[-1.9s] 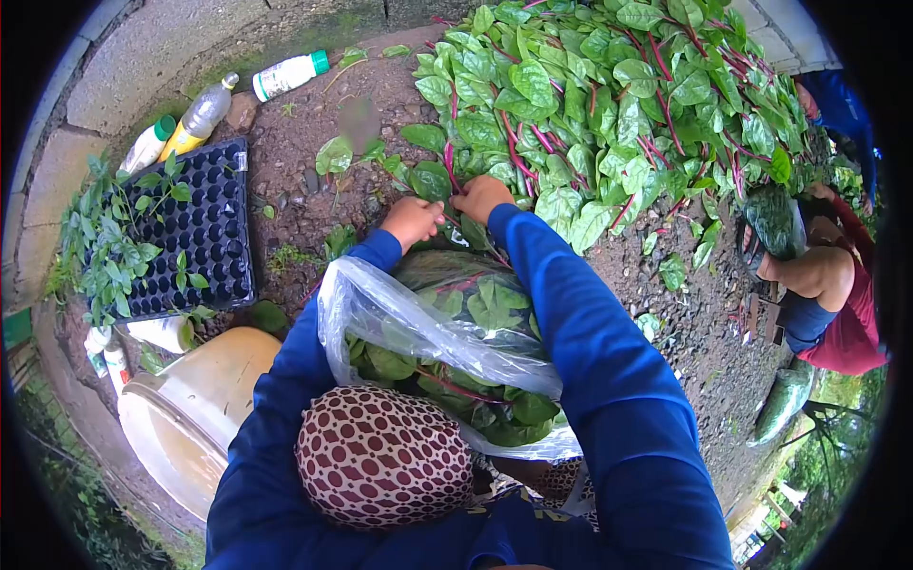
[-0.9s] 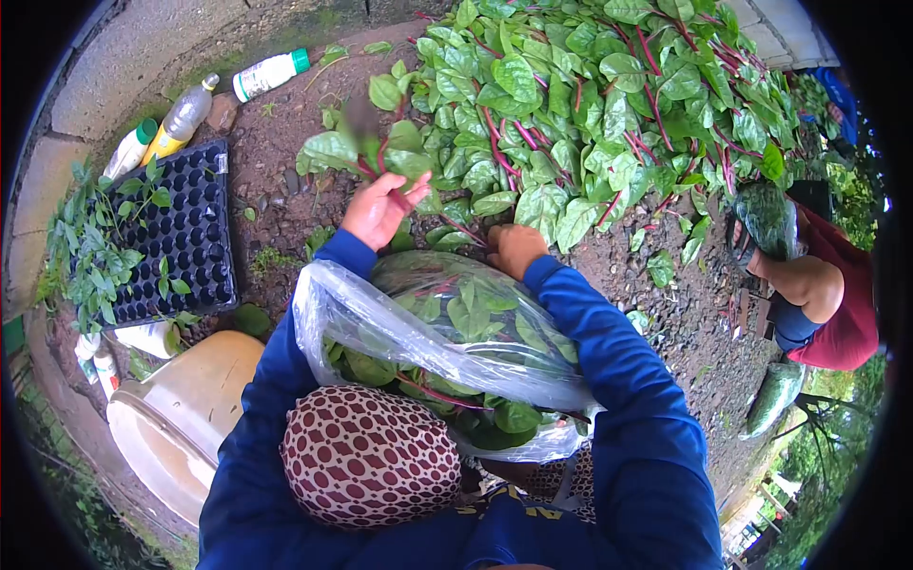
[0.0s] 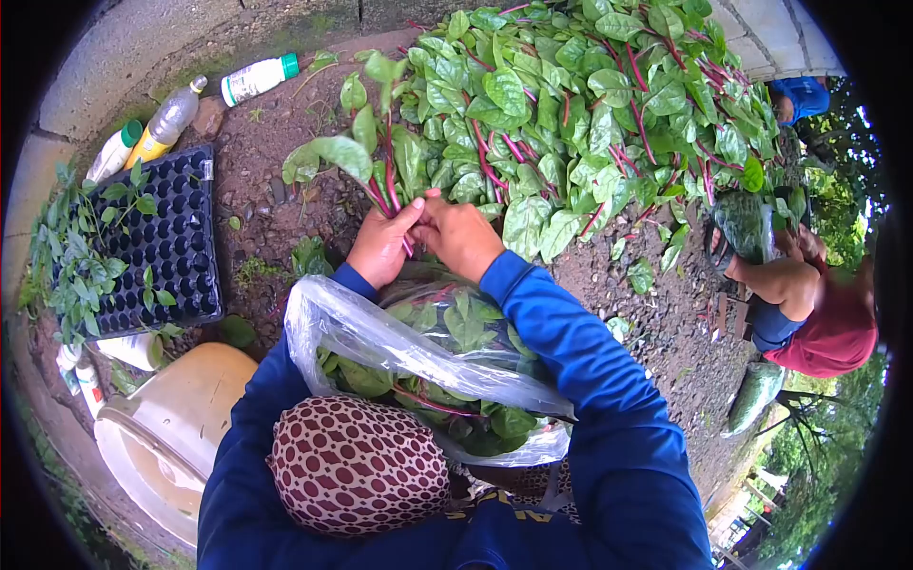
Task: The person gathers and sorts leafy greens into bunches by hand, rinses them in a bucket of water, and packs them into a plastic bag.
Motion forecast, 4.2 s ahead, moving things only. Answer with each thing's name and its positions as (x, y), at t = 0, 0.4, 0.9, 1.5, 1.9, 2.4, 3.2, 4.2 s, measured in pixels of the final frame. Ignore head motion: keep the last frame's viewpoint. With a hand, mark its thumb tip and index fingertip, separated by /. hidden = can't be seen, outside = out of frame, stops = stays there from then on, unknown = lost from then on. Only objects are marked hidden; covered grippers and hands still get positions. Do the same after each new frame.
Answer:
bunch of red-stemmed leafy greens: (374, 160) (356, 163) (353, 166) (340, 169) (353, 176) (324, 190) (340, 180) (358, 171)
left hand: (419, 203)/(431, 197) (399, 197)/(399, 184) (397, 203)/(400, 190) (388, 202)/(389, 189) (395, 211)/(397, 198) (366, 218)/(362, 207) (375, 209)/(393, 201) (390, 207)/(402, 200)
right hand: (421, 229)/(429, 219) (497, 171)/(537, 125) (512, 178)/(553, 138) (555, 141)/(555, 129) (515, 160)/(523, 145) (414, 212)/(427, 157) (401, 234)/(401, 172) (412, 249)/(409, 201)

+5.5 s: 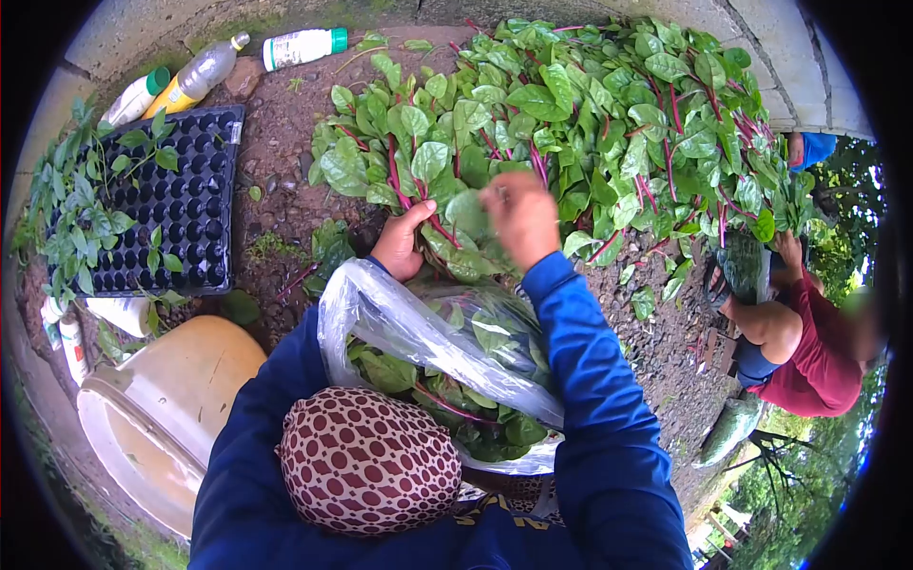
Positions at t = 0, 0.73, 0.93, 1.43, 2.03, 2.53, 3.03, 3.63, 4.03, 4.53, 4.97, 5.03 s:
bunch of red-stemmed leafy greens: (399, 165) (410, 174) (413, 177) (414, 166) (419, 176) (415, 176) (426, 177) (429, 159) (425, 152) (457, 145) (789, 205) (852, 233)
right hand: (486, 196)/(499, 184) (558, 193)/(560, 177) (528, 214)/(536, 204) (478, 215)/(482, 198) (532, 171)/(539, 167) (492, 184)/(493, 171) (487, 234)/(516, 207) (500, 199)/(513, 179) (439, 209)/(486, 157) (481, 177)/(483, 167) (780, 278)/(747, 229) (813, 335)/(786, 270)

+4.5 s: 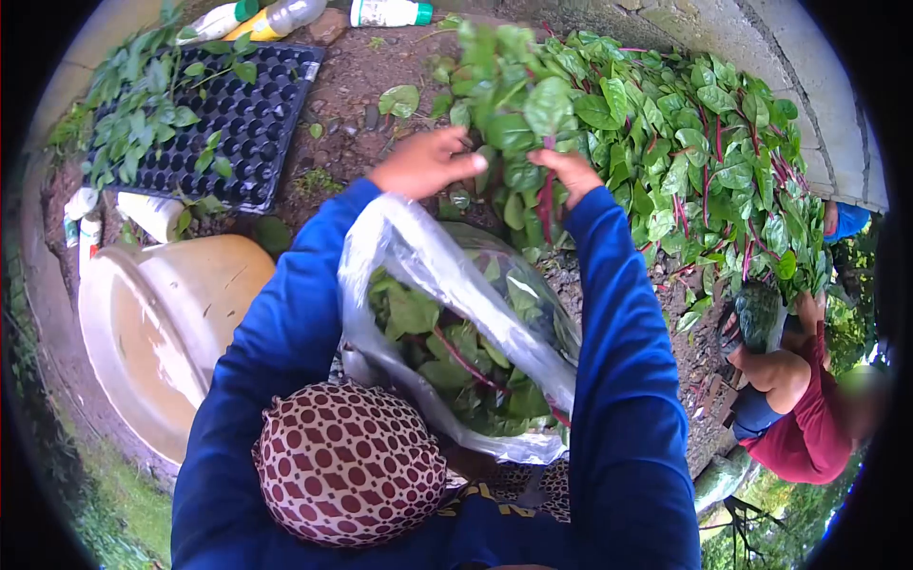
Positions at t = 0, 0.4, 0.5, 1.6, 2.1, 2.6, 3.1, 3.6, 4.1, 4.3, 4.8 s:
clear plastic bag of greens: (465, 331) (465, 331) (465, 331) (465, 331) (465, 331) (500, 377) (492, 354) (490, 381) (487, 363) (472, 354) (475, 348)
bunch of red-stemmed leafy greens: (516, 125) (802, 197) (855, 216) (88, 413) (150, 382) (175, 407) (517, 308) (469, 368) hidden hidden hidden
left hand: (479, 170)/(460, 138) (370, 288)/(334, 220) (370, 329)/(298, 235) (230, 493)/(212, 443) (342, 426)/(336, 390) (397, 339)/(368, 282) (376, 292)/(404, 279) (354, 404)/(373, 359) (482, 369)/(534, 276) (402, 327)/(435, 255) (345, 298)/(352, 282)
right hand: (533, 157)/(536, 152) (793, 262)/(766, 223) (823, 312)/(799, 258) (122, 449)/(79, 405) (149, 385)/(145, 370) (276, 479)/(203, 385) (550, 372)/(560, 338) (490, 421)/(485, 385) (695, 298)/(688, 288) (595, 448)/(604, 419) (609, 411)/(607, 405)

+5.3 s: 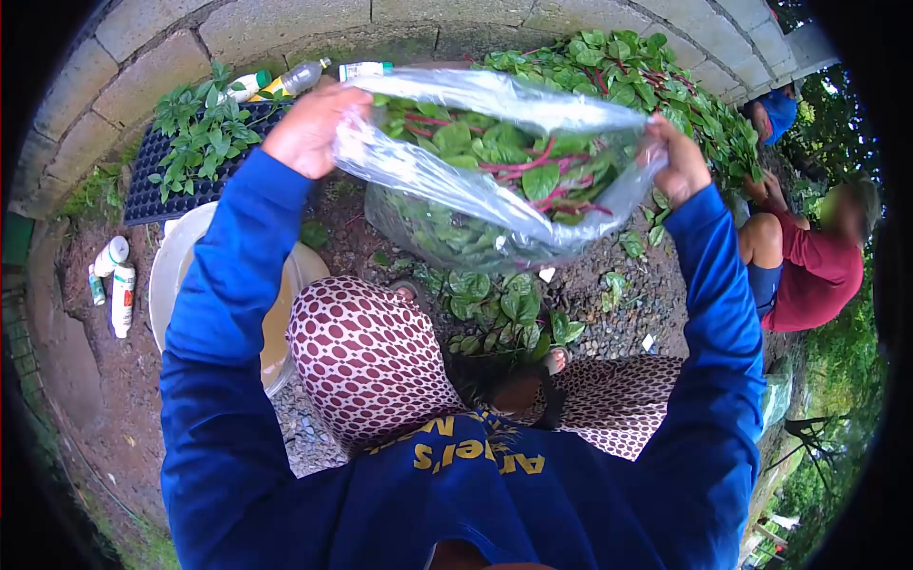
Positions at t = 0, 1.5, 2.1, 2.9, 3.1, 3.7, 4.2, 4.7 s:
clear plastic bag of greens: (492, 168) (417, 141) stops
bunch of red-stemmed leafy greens: hidden hidden hidden (592, 96) (552, 102) (558, 127) (552, 127) (549, 142)
left hand: (367, 94)/(367, 97) (547, 156)/(541, 138) (570, 172)/(567, 162) (545, 161)/(542, 153) (546, 153)/(536, 142) (559, 151)/(552, 141) (543, 164)/(547, 162) (537, 172)/(539, 171)
right hand: (647, 120)/(647, 116) (628, 101)/(631, 102) (610, 89)/(615, 75) (617, 119)/(616, 90) (589, 147)/(586, 116) (619, 147)/(617, 141) (566, 169)/(572, 169) (572, 157)/(585, 157)

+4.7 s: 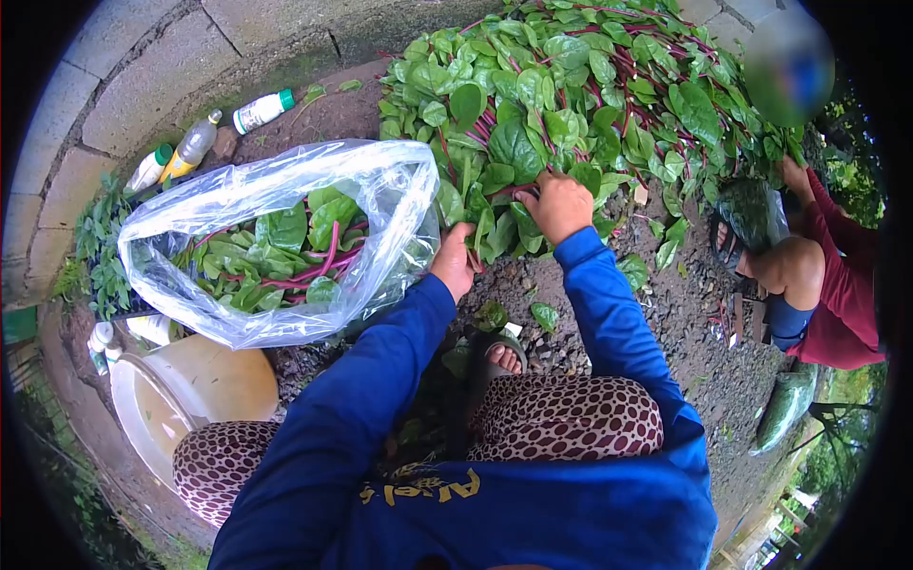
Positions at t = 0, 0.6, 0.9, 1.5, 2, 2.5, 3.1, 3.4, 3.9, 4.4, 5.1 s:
bunch of red-stemmed leafy greens: (488, 174) (492, 172) (484, 159) (482, 192) (482, 193) (470, 166) (483, 198) (478, 179) (485, 200) (477, 200) (497, 203)
left hand: (472, 224)/(479, 217) (477, 214)/(487, 211) (485, 196)/(493, 196) (480, 225)/(481, 220) (479, 228)/(479, 221) (462, 207)/(484, 209) (472, 227)/(477, 222) (485, 220)/(488, 215) (477, 224)/(485, 217) (472, 225)/(485, 219) (475, 218)/(490, 217)
right hand: (523, 193)/(545, 189) (513, 193)/(535, 177) (495, 231)/(499, 225) (553, 202)/(552, 192) (566, 167)/(542, 147) (502, 228)/(494, 205) (529, 253)/(541, 236) (502, 253)/(499, 227) (560, 221)/(562, 211) (491, 167)/(495, 162) (536, 256)/(540, 246)

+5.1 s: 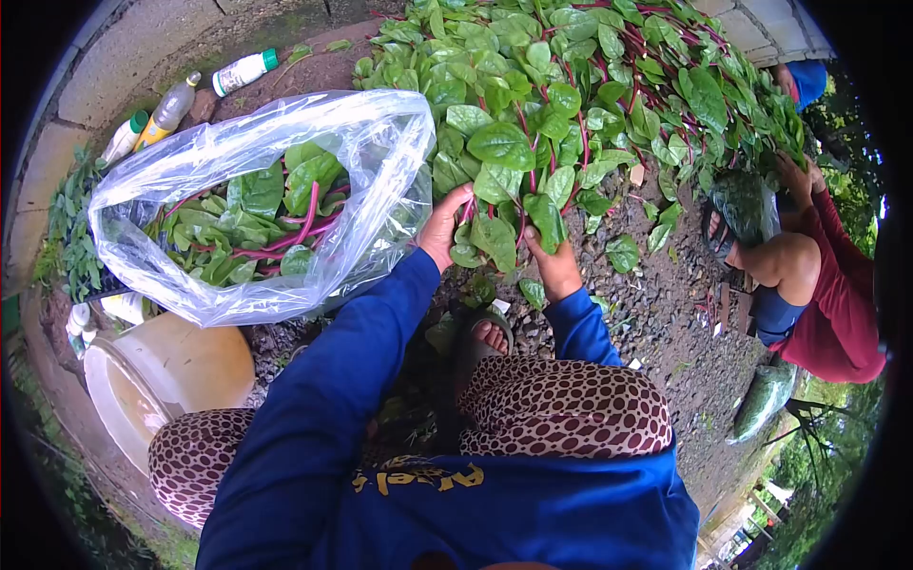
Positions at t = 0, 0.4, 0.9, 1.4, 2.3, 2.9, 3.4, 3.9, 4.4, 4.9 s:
clear plastic bag of greens: (265, 207) (265, 207) (265, 207) (265, 207) (265, 207) (265, 207) (265, 207) (265, 207) (265, 207) (325, 217)
bunch of red-stemmed leafy greens: (492, 171) (471, 168) (476, 149) (474, 144) (488, 141) (482, 109) (741, 30) hidden (131, 442) (77, 337)
left hand: (469, 186)/(484, 186) (470, 187)/(475, 182) (471, 197)/(477, 189) (478, 184)/(479, 177) (483, 180)/(478, 174) (539, 205)/(507, 184) (297, 521)/(272, 410) (197, 527)/(167, 509) (227, 512)/(226, 505) (161, 268)/(162, 242)
right hand: (531, 230)/(534, 219) (585, 180)/(584, 171) (493, 226)/(500, 218) (504, 187)/(512, 179) (535, 196)/(538, 174) (512, 196)/(519, 172) (723, 125)/(722, 136) unknown

